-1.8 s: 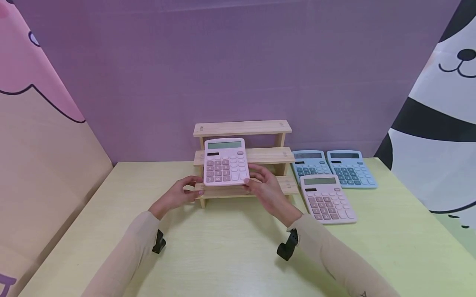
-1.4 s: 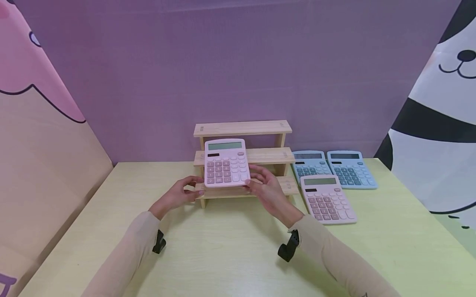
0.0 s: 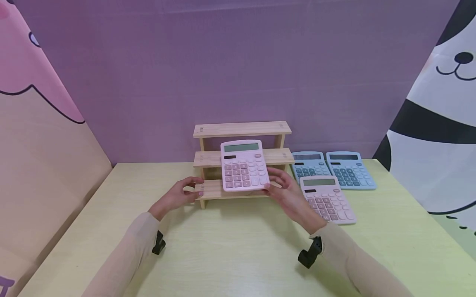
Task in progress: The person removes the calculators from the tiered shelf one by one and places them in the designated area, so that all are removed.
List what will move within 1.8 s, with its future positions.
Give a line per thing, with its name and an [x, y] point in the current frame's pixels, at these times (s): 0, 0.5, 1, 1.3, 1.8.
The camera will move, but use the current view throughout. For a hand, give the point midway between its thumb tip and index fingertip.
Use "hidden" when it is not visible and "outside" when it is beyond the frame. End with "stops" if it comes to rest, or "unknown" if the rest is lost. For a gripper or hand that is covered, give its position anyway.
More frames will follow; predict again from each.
pink calculator: [245, 166] [254, 168] [266, 167] [274, 166] [292, 165]
right hand: [273, 177] [283, 178] [295, 177] [303, 176] [321, 175]

